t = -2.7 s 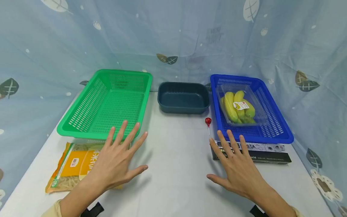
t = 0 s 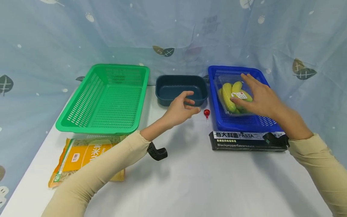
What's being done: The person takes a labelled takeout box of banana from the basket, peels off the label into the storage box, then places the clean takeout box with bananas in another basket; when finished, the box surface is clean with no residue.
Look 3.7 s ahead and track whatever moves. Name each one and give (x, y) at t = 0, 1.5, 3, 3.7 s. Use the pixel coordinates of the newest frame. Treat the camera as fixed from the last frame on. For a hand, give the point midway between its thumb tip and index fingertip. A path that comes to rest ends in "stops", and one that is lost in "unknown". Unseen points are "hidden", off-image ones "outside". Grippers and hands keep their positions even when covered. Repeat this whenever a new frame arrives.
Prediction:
clear plastic box of bananas: (237, 96) (238, 97) (236, 96) (243, 89)
white banana sticker label: (239, 96) (239, 96) (234, 96) (242, 88)
left hand: (196, 100) (217, 105) stops
right hand: (238, 85) (250, 74) (248, 80) (261, 72)

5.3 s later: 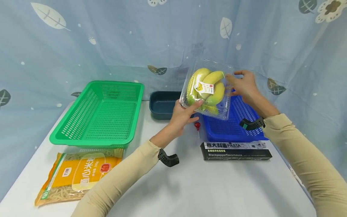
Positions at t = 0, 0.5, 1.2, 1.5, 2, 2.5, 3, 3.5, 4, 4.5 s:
clear plastic box of bananas: hidden (199, 89) (191, 96) (187, 99) (184, 99) (177, 105) (175, 115) (176, 132) (170, 141) (168, 136)
white banana sticker label: hidden (195, 86) (181, 90) (178, 92) (177, 88) (168, 94) (166, 105) (167, 124) (162, 132) (161, 128)

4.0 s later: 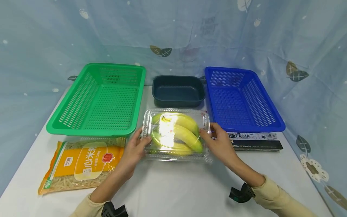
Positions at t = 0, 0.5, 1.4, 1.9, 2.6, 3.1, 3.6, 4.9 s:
clear plastic box of bananas: (176, 134) (173, 128) (174, 126) stops
white banana sticker label: (166, 124) (166, 119) (166, 115) (166, 115) (166, 115) (166, 117) (167, 118) (180, 121)
left hand: (147, 132) (146, 126) (148, 123) (149, 124) (149, 124) (148, 124) (150, 125) (144, 144)
right hand: (201, 129) (195, 123) (196, 120) (178, 111) (163, 108) (161, 111) (166, 111) (182, 120)

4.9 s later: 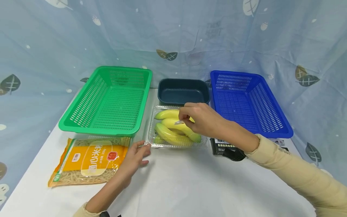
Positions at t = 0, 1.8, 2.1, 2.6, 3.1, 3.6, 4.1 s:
white banana sticker label: (180, 122) (188, 102) (191, 96) (194, 92) (193, 93) (191, 92) hidden
left hand: (146, 144) (163, 81) (164, 78) (163, 84) (164, 87) (162, 85) unknown
right hand: (181, 122) (191, 99) (193, 92) (194, 88) (192, 87) (191, 86) unknown

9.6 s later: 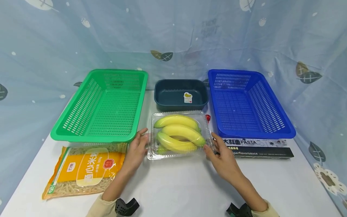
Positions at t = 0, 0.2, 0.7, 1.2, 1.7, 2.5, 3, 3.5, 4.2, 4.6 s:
clear plastic box of bananas: (179, 134) (179, 135) (178, 134) (179, 138) (188, 139) (179, 121) (162, 108) (146, 96) (123, 87) hidden
left hand: (145, 131) (146, 130) (148, 121) (151, 126) (154, 129) (144, 119) (127, 108) (109, 101) (88, 96) unknown
right hand: (207, 141) (207, 141) (206, 138) (209, 140) (221, 140) (220, 116) (203, 94) (184, 78) (157, 66) unknown

